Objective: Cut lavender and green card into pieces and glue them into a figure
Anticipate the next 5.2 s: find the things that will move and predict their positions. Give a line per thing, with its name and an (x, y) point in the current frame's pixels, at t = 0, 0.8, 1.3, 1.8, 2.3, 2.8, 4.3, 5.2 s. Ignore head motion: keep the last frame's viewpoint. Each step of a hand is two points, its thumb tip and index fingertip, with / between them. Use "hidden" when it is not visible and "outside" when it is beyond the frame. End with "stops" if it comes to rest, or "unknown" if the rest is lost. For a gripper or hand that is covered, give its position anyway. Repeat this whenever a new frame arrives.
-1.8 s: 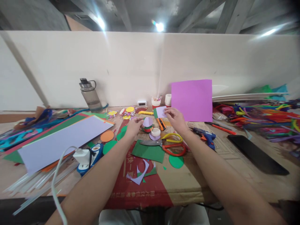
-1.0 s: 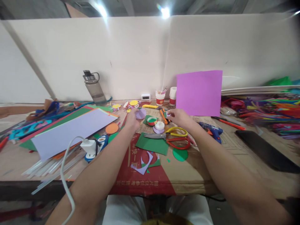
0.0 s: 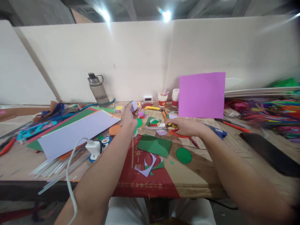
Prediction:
round lavender and green card piece: (146, 112) (156, 116) (156, 111) (148, 113) (141, 107) (113, 95) (167, 117) (162, 117)
red-handled scissors: (169, 130) (180, 112) (179, 109) (171, 117) (170, 124) (167, 134) (168, 145) (168, 145)
right hand: (172, 132)/(165, 128) (170, 108)/(172, 109) (171, 107)/(172, 106) (167, 116)/(168, 114) (168, 122)/(171, 123) (164, 139)/(162, 129) (166, 123)/(166, 111) (162, 124)/(162, 112)

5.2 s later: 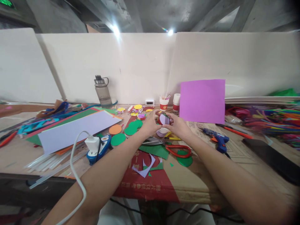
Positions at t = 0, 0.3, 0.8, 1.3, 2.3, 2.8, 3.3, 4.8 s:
round lavender and green card piece: (163, 119) (164, 117) (165, 115) (167, 117) (146, 108) (135, 102) (151, 107) (151, 107)
red-handled scissors: (168, 148) (168, 148) (168, 148) (168, 148) (169, 145) (172, 138) (175, 113) hidden
red cap with green card top: (159, 119) (159, 118) (162, 116) (155, 122) stops
left hand: (162, 125)/(161, 113) (167, 125)/(164, 114) (167, 123)/(165, 112) (157, 127)/(155, 120) (151, 108)/(148, 107) (140, 102)/(136, 102) (156, 108)/(152, 106) (157, 108)/(152, 106)
right hand: (163, 126)/(163, 114) (163, 124)/(164, 114) (164, 118)/(163, 117) (165, 123)/(167, 112) (179, 151)/(164, 136) (176, 142)/(165, 135) (170, 121)/(167, 106) unknown

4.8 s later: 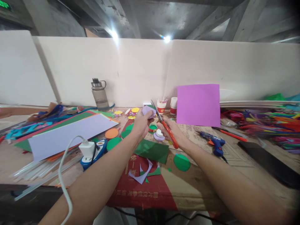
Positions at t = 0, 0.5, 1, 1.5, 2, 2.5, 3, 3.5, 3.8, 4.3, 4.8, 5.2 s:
left hand: (155, 112)/(150, 110) (154, 110)/(150, 110) (157, 111)/(152, 111) (157, 112)/(151, 112) (158, 116)/(154, 113) (156, 117)/(152, 114) (158, 113)/(154, 114) (159, 115)/(154, 115) (157, 119)/(153, 114) (157, 121)/(155, 115) (157, 114)/(153, 113) (156, 115)/(152, 114)

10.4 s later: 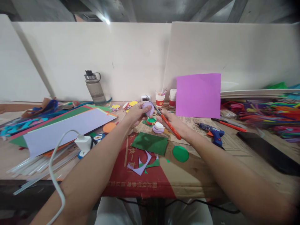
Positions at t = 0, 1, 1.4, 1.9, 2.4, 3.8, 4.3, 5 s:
right hand: (155, 120)/(159, 120) (155, 120)/(159, 121) (155, 119)/(160, 122) (155, 120)/(160, 122) (156, 120)/(159, 121) (156, 119)/(160, 121) (156, 119)/(159, 121) (161, 117)/(164, 117)

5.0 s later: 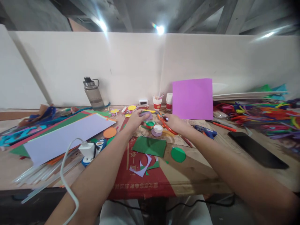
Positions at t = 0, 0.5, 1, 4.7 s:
round lavender and green card piece: (146, 116) (144, 115) (147, 117) (163, 114)
red-handled scissors: (165, 123) (178, 140) (178, 142) (177, 139)
left hand: (152, 115)/(149, 114) (148, 112)/(146, 111) (151, 115)/(150, 114) (168, 111)/(164, 110)
right hand: (159, 121)/(162, 121) (180, 138)/(181, 135) (183, 134)/(185, 136) (206, 137)/(209, 138)

